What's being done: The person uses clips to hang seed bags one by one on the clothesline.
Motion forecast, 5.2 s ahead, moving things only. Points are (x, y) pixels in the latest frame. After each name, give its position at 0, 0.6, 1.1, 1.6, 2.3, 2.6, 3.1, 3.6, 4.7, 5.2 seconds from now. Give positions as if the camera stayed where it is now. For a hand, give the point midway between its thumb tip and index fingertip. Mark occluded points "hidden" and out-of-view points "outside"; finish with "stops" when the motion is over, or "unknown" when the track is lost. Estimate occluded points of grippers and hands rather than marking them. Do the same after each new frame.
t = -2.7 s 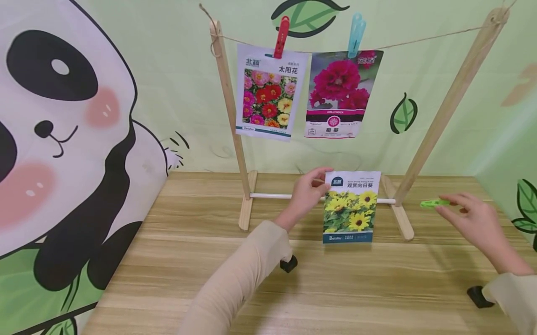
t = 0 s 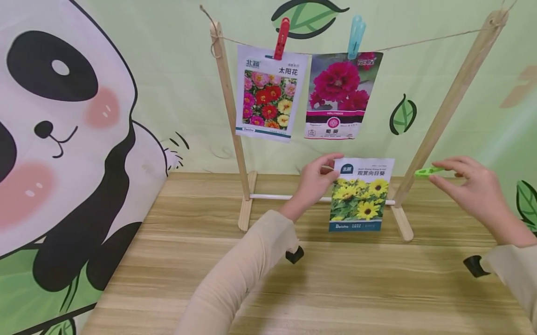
sunflower seed packet: (360, 195) (361, 192) (364, 188) (368, 186) (371, 182) (373, 179) (375, 175) (378, 170) (384, 162) (384, 157)
green clothespin: (429, 172) (427, 166) (426, 158) (424, 151) (425, 144) (425, 140) (426, 136) (427, 131) (432, 118) (432, 112)
left hand: (333, 164) (334, 162) (337, 158) (340, 155) (343, 151) (345, 149) (346, 144) (349, 140) (355, 131) (357, 127)
right hand: (416, 171) (415, 166) (414, 159) (413, 152) (415, 144) (415, 141) (412, 137) (414, 133) (420, 119) (421, 113)

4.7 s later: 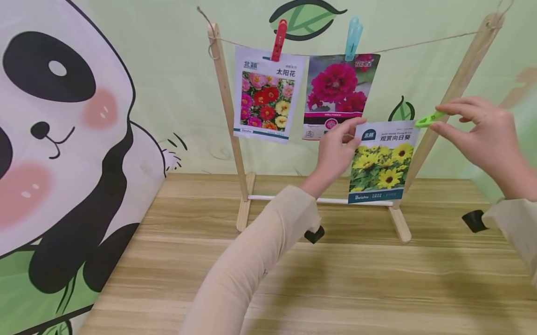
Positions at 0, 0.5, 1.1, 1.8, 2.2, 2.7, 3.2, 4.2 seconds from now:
sunflower seed packet: (382, 163) (382, 158) (383, 154) (385, 150) (386, 149) (385, 149) (389, 145) (392, 136)
green clothespin: (430, 119) (429, 113) (428, 108) (428, 98) (428, 95) (429, 93) (432, 88) (429, 78)
left hand: (353, 132) (355, 128) (355, 125) (357, 120) (358, 119) (358, 119) (361, 115) (364, 106)
right hand: (418, 120) (418, 114) (417, 109) (417, 101) (416, 99) (417, 97) (414, 93) (411, 81)

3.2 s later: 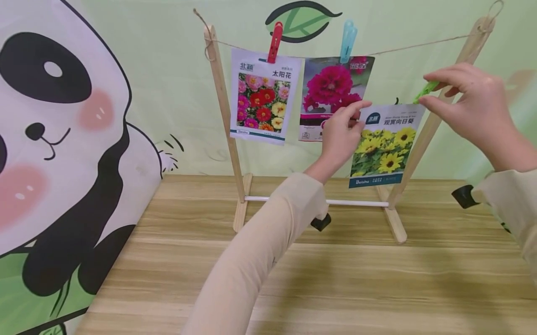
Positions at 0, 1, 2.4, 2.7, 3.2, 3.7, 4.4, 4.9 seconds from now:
sunflower seed packet: (384, 146) (387, 137) (391, 125) (392, 123) (396, 119) (396, 116) (394, 111) (394, 109)
green clothespin: (425, 90) (422, 80) (423, 66) (425, 63) (426, 57) (425, 54) (423, 48) (423, 47)
left hand: (356, 116) (359, 108) (362, 95) (363, 93) (367, 88) (368, 85) (368, 81) (369, 78)
right hand: (408, 95) (405, 83) (407, 71) (410, 67) (410, 60) (410, 57) (408, 51) (407, 52)

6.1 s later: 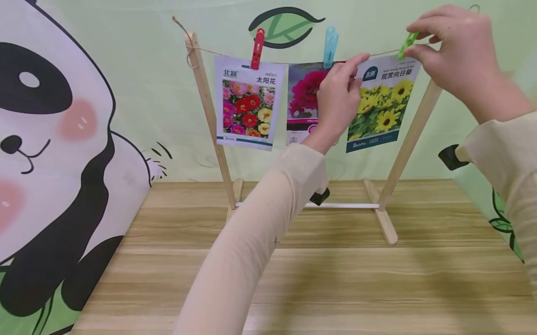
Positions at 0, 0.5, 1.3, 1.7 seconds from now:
green clothespin: (408, 44) (413, 40) (412, 36) (413, 34)
right hand: (393, 47) (399, 44) (398, 39) (399, 37)

